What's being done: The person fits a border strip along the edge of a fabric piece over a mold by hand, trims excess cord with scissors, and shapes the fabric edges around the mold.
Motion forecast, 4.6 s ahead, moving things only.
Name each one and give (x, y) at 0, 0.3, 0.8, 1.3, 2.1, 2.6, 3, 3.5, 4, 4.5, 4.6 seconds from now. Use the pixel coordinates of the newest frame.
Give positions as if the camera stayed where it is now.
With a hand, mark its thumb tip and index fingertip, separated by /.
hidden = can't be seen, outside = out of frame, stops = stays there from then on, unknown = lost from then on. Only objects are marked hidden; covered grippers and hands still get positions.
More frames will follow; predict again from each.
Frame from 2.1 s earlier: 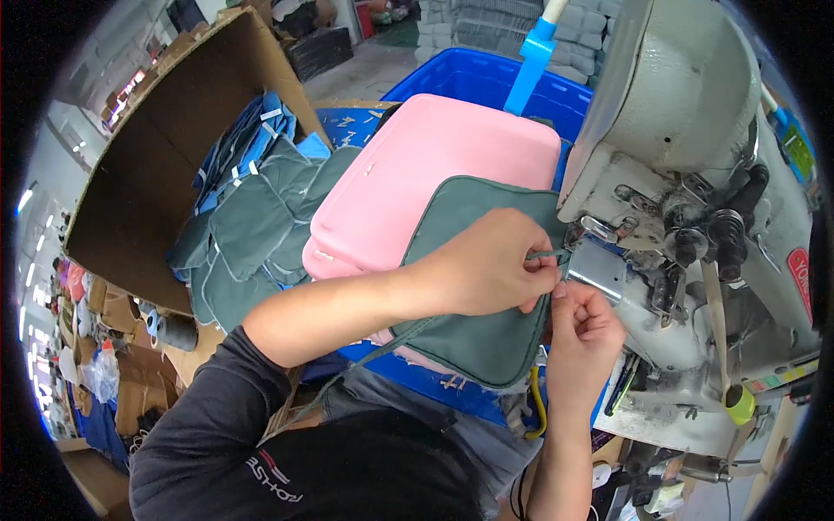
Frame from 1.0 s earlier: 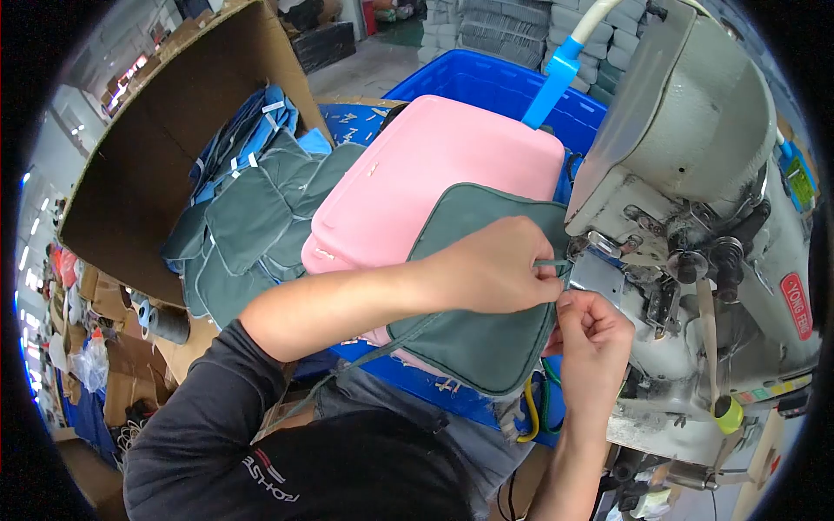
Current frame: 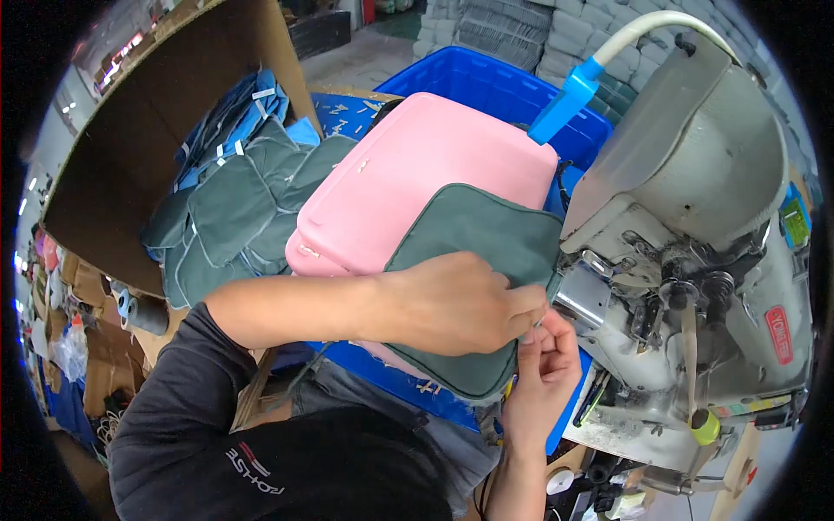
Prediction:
green fabric panel: (472, 287) (477, 285) (479, 258) (485, 228) (460, 215) (411, 199) (414, 80) hidden hidden hidden hidden
green fabric panel: (317, 171) (317, 171) (317, 171) (317, 171) (317, 171) (317, 171) (317, 171) (317, 171) (317, 171) (309, 160) (290, 126)
green piping strip: (313, 361) (323, 360) (315, 349) (296, 367) (262, 385) (245, 394) (311, 381) (445, 343) (407, 375) (408, 376) (415, 377)
yellow and green scissors: (508, 391) (508, 391) (508, 391) (508, 391) (524, 384) (509, 354) (531, 379) (499, 415) (475, 385) hidden hidden
left hand: (498, 326)/(508, 309) (507, 319)/(525, 298) (515, 310)/(543, 284) (471, 327)/(515, 303) (457, 306)/(497, 273) (409, 278)/(445, 245) (462, 176)/(452, 142) (428, 306)/(410, 327) (389, 351)/(391, 350) (279, 154)/(285, 143) (250, 106)/(257, 99)
right hand: (523, 329)/(537, 310) (541, 322)/(543, 299) (545, 313)/(541, 297) (544, 321)/(540, 309) (501, 410)/(532, 401) (462, 375)/(516, 357) (507, 412)/(535, 401) (440, 379)/(422, 398) (376, 395)/(374, 396) (383, 397)/(397, 387) (388, 404)/(399, 397)

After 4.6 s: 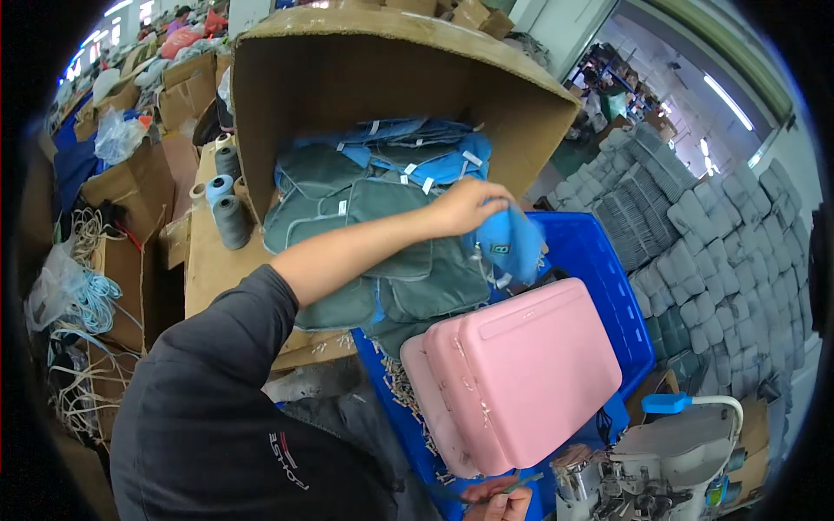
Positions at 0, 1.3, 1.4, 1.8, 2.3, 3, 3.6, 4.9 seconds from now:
green fabric panel: (509, 242) (533, 446) (531, 452) (528, 457) (528, 457) (530, 443) (532, 445) (558, 428)
green piping strip: (516, 485) (435, 492) (436, 494) (487, 520) (486, 517) (498, 516) (501, 516) (408, 456)
left hand: (507, 207)/(511, 203) (569, 453)/(577, 445) (573, 463)/(582, 455) (576, 472)/(578, 466) (566, 473)/(572, 474) (575, 462)/(577, 460) (589, 448)/(598, 451) (341, 369)/(353, 367)
right hand: (498, 494)/(498, 491) (549, 482)/(551, 489) (542, 482)/(544, 488) (542, 492)/(539, 500) (542, 491)/(536, 502) (547, 480)/(543, 484) (569, 476)/(558, 481) outside/(554, 518)

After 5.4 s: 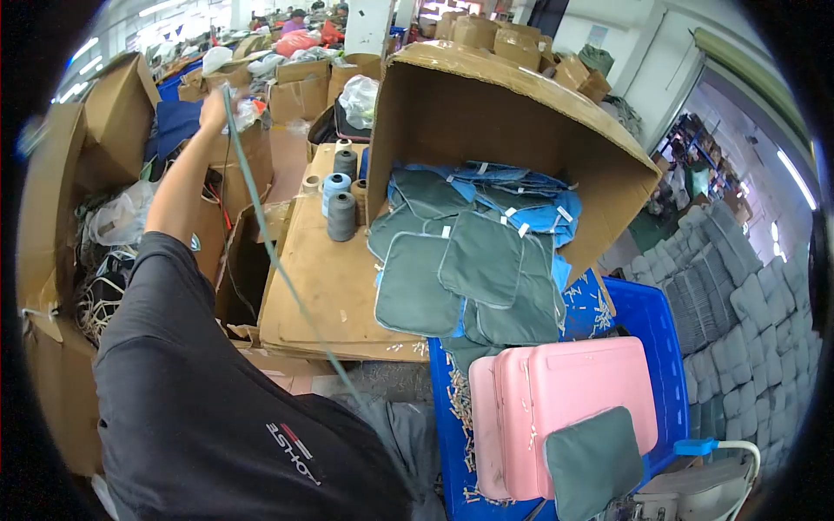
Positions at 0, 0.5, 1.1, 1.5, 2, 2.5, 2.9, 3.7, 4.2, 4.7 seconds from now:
green fabric panel: (593, 462) (593, 462) (605, 461) (597, 459) (609, 453) (612, 452) (609, 450) (595, 446) stops
green piping strip: (448, 468) (424, 476) outside outside outside outside (548, 519) (563, 511) (557, 515) (558, 517)

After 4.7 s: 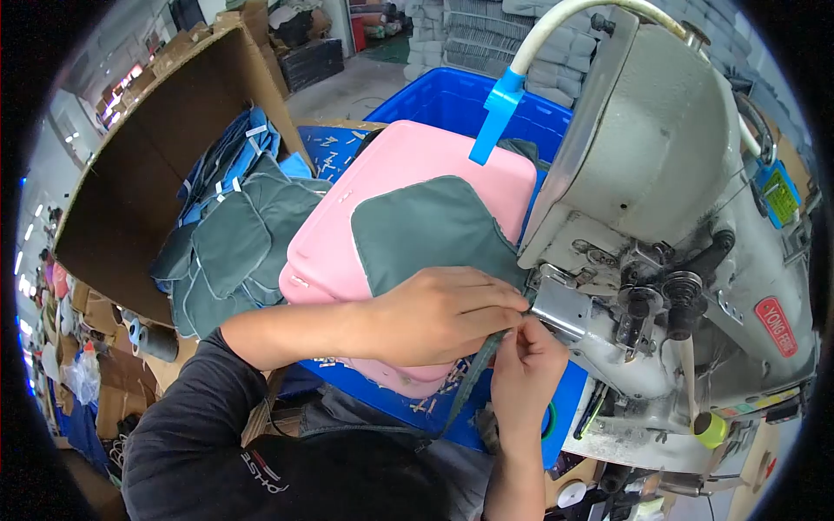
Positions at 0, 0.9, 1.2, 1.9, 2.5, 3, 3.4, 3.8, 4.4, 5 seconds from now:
green fabric panel: (434, 255) (429, 264) (429, 265) (421, 259) (415, 277) (424, 264) (433, 255) (433, 262) (427, 278) (430, 318)
green piping strip: (473, 373) (465, 379) (464, 381) (480, 387) (475, 401) (472, 398) (469, 384) (462, 380) (457, 368) (467, 380)
left hand: (485, 333)/(513, 317) (484, 317)/(508, 314) (483, 325)/(503, 315) (480, 343)/(507, 325) (479, 364)/(510, 345) (484, 370)/(520, 345) (490, 348)/(518, 333) (485, 341)/(510, 330) (481, 325)/(512, 316) (477, 353)/(507, 337)
right hand: (507, 321)/(498, 337) (507, 314)/(496, 328) (503, 321)/(496, 329) (505, 325)/(497, 331) (515, 331)/(507, 340) (515, 333)/(507, 338) (516, 323)/(509, 322) (501, 330)/(497, 337) (495, 325)/(487, 335) (497, 338)/(492, 344)

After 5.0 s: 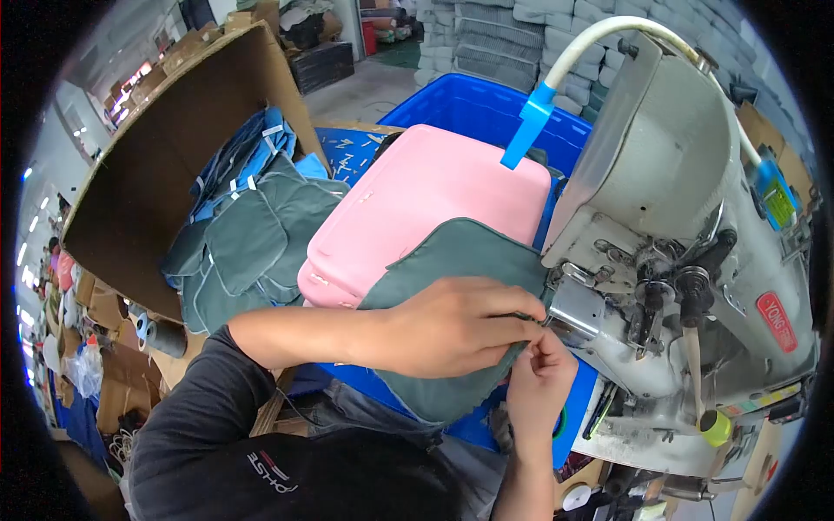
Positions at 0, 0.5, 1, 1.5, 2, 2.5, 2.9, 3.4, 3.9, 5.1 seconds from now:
green fabric panel: (453, 315) (463, 314) (469, 274) (478, 260) (487, 254) (487, 246) (459, 264) (452, 272) (447, 280) (459, 258)
green piping strip: (489, 375) (486, 390) (482, 394) (468, 396) (473, 391) (457, 368) (468, 373) (463, 373) (457, 386) (473, 380)
left hand: (500, 348)/(530, 333) (498, 364)/(532, 340) (507, 363)/(536, 341) (511, 366)/(541, 349) (505, 355)/(534, 342) (503, 325)/(533, 318) (500, 330)/(534, 316) (498, 325)/(535, 319) (490, 351)/(521, 336) (516, 338)/(539, 321)
right hand: (517, 335)/(512, 341) (533, 337)/(521, 350) (542, 321)/(529, 327) (535, 325)/(530, 334) (528, 328)/(524, 329) (506, 320)/(499, 331) (525, 322)/(515, 328) (525, 327)/(516, 335) (492, 366)/(496, 371) (537, 328)/(540, 311)

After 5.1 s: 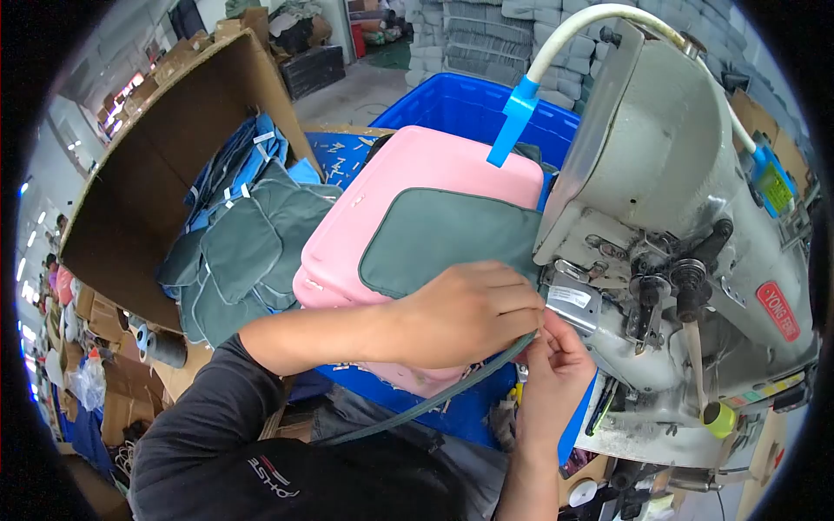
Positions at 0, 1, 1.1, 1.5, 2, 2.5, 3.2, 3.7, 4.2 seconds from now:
green fabric panel: (451, 258) (454, 251) (450, 254) (436, 290) (443, 302) (453, 325) (454, 300) stops
green piping strip: (469, 380) (449, 372) (448, 372) (468, 375) (464, 371) (466, 402) (461, 384) (462, 393) (461, 395)
left hand: (511, 337)/(533, 319) (499, 324)/(524, 314) (500, 325)/(525, 312) (498, 334)/(530, 317) (494, 332)/(533, 312) (501, 359)/(530, 339) (502, 344)/(524, 324) (502, 356)/(523, 328) (507, 348)/(525, 327)
right hand: (532, 326)/(535, 308) (496, 322)/(495, 331) (501, 322)/(496, 330) (522, 321)/(512, 325) (525, 322)/(520, 325) (511, 354)/(518, 331) (508, 361)/(531, 330) stops

